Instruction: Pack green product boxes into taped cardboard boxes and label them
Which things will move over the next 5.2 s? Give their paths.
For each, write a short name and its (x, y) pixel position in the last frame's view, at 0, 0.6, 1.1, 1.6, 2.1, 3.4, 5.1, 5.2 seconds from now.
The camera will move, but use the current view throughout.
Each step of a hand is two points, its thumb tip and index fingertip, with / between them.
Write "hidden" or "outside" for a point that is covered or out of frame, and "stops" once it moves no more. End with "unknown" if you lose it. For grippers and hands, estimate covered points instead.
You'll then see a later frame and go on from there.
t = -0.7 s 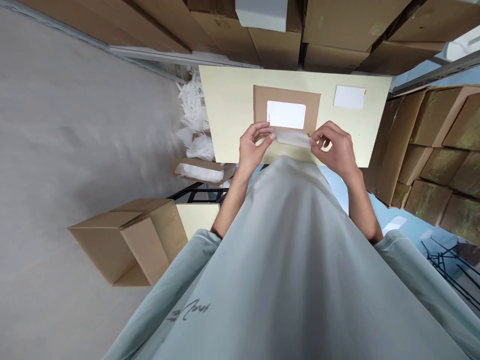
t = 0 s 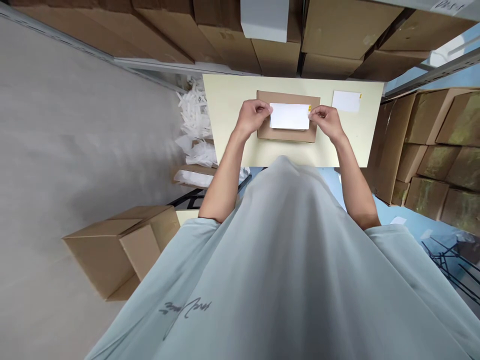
small taped cardboard box: (288, 117) (288, 117) (288, 117) (288, 117) (288, 117) (288, 117) hidden (309, 153)
left hand: (274, 109)/(270, 109) (273, 109)/(269, 111) (274, 109)/(269, 112) (276, 109)/(269, 112) (274, 110)/(269, 112) (280, 109)/(275, 99) unknown
right hand: (305, 115)/(310, 117) (304, 117)/(307, 120) (303, 118)/(307, 122) (302, 117)/(307, 122) (303, 116)/(307, 122) (301, 109)/(302, 109) unknown

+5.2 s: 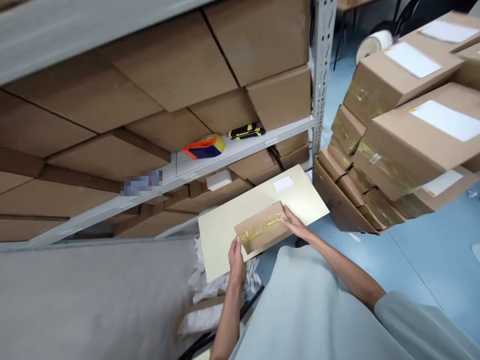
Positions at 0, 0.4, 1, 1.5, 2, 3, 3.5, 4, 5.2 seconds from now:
white label with yellow corner mark: hidden (325, 225) outside outside outside outside (460, 118) (446, 125) hidden
small taped cardboard box: (262, 227) (326, 246) outside outside outside (469, 100) (465, 116) (443, 129) (385, 139)
right hand: (280, 219)/(282, 205) (360, 272)/(353, 244) outside outside outside (473, 74)/(448, 92) (443, 105)/(434, 109) (438, 111)/(432, 117) (388, 144)/(384, 135)

